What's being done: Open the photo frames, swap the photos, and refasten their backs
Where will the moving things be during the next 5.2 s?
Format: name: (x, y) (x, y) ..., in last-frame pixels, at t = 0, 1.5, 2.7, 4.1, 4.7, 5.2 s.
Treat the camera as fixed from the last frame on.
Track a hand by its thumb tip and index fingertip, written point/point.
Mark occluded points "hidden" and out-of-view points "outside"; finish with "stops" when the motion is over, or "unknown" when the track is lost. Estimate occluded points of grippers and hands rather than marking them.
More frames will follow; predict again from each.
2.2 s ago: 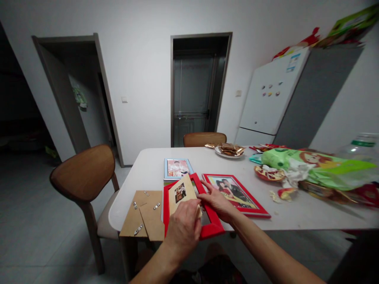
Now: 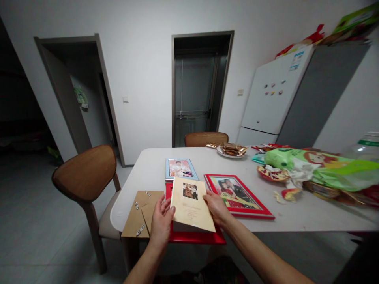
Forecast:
brown backing board with stand: (144, 213) (147, 211) (190, 207) (185, 210) (185, 208) (182, 212)
left hand: (173, 205)/(166, 195) (140, 244)/(142, 219) (186, 228)/(186, 216) (180, 249)/(180, 238) (177, 245)/(180, 235) (175, 246)/(176, 237)
right hand: (200, 198)/(194, 189) (145, 239)/(150, 220) (206, 228)/(195, 213) (202, 225)/(192, 219) (202, 224)/(193, 219) (197, 222)/(188, 215)

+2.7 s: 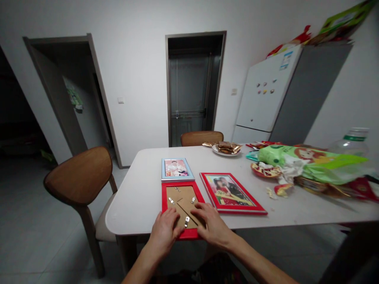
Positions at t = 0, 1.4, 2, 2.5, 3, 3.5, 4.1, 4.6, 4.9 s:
red photo frame: (184, 208) (181, 212) (181, 210) (178, 214) (178, 211) stops
brown backing board with stand: (183, 207) (178, 210) (178, 209) (174, 212) (175, 210) (177, 209) (176, 210) (174, 209) (172, 209)
left hand: (182, 228)/(182, 216) (176, 249)/(176, 238) (174, 245)/(175, 235) (171, 246)/(172, 237) (178, 251)/(173, 234) (176, 246)/(175, 234) (175, 247)/(175, 229) (175, 243)/(175, 225) (175, 244)/(174, 223)
right hand: (202, 227)/(191, 213) (197, 224)/(188, 218) (197, 223)/(188, 219) (192, 221)/(184, 214) (198, 212)/(192, 212) (193, 204)/(188, 202) (194, 205)/(191, 207) (181, 233)/(179, 235) (182, 232)/(175, 226)

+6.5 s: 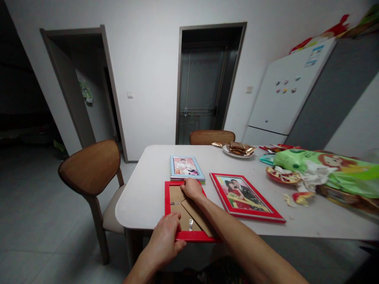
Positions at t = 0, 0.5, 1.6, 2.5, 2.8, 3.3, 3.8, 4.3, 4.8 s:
red photo frame: (189, 209) (188, 210) (240, 191) (244, 195) stops
light blue photo frame: (187, 166) (187, 166) (187, 166) (187, 168) (184, 177) (192, 194) (191, 210) stops
pink wedding photo with cream back: (187, 166) (187, 166) (187, 166) (187, 167) (184, 177) hidden hidden hidden hidden
brown backing board with stand: hidden hidden hidden hidden hidden (192, 194) (191, 208) stops
left hand: (183, 246)/(182, 218) (188, 245)/(194, 223) (237, 209)/(232, 197) (185, 187)/(182, 186) (181, 185)/(179, 180) (198, 224)/(202, 207) (186, 246)/(190, 223) (186, 249)/(184, 227) (189, 248)/(185, 228)
right hand: (182, 185)/(185, 187) (208, 187)/(204, 187) (264, 191)/(258, 185) (189, 181)/(187, 178) (185, 194)/(184, 187) (226, 198)/(215, 187) (215, 225)/(214, 210) (205, 206)/(200, 202) (193, 204)/(189, 201)

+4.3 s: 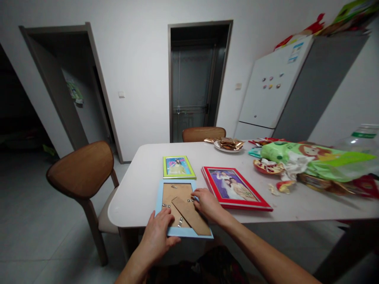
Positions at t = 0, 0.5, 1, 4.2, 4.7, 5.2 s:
pink wedding photo with cream back: hidden hidden hidden (185, 207) (184, 199) (170, 186)
brown backing board with stand: (181, 205) (179, 204) (179, 203) (133, 212) (132, 206) (132, 206)
left hand: (176, 242)/(175, 221) (180, 240)/(176, 222) (180, 238)/(175, 225) (127, 214)/(129, 200) (188, 211)/(187, 194) (167, 206)/(169, 190)
right hand: (195, 200)/(191, 197) (183, 198)/(180, 196) (168, 202)/(167, 201) (195, 199)/(197, 185) (192, 194)/(195, 177) (193, 194)/(197, 180)

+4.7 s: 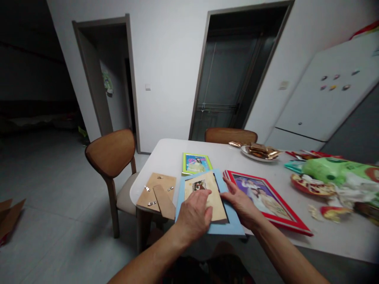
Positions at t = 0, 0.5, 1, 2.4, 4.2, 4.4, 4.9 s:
pink wedding photo with cream back: (204, 197) (191, 181) (174, 194) (203, 195) (221, 197) hidden hidden
brown backing board with stand: (158, 194) (158, 194) (158, 194) (158, 194) (198, 193) (212, 199) (208, 199)
left hand: (212, 209)/(213, 192) (189, 199)/(194, 185) (162, 202)/(161, 196) (190, 196)/(182, 185) (181, 209)/(176, 193) (198, 217)/(196, 202) (200, 226)/(199, 209)
right hand: (217, 194)/(220, 178) (217, 193)/(221, 180) (219, 201)/(216, 194) (214, 192)/(212, 180) (194, 209)/(193, 192) (219, 218)/(211, 201) (216, 220)/(209, 210)

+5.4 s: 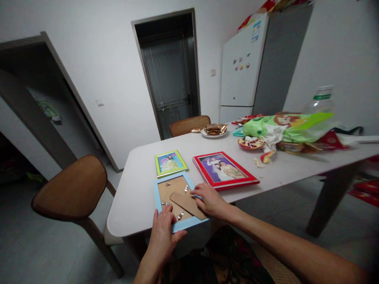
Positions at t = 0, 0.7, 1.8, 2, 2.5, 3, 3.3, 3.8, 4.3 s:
light blue photo frame: (179, 201) (178, 203) (175, 202) (174, 202) (175, 200) (178, 201) (179, 201) (180, 202) (178, 179)
left hand: (182, 233)/(178, 226) (181, 234)/(177, 225) (183, 235)/(177, 224) (183, 234)/(176, 218) (181, 233)/(176, 216) (180, 230)/(177, 222) (180, 230)/(177, 225) (181, 231)/(178, 224) (180, 203)/(177, 200)
right hand: (195, 197)/(189, 194) (185, 193)/(185, 193) (166, 186)/(166, 185) (166, 184)/(167, 182) (168, 180)/(169, 178) (166, 203)/(165, 206) (170, 204)/(166, 205) (186, 225)/(180, 226) (198, 197)/(193, 194)

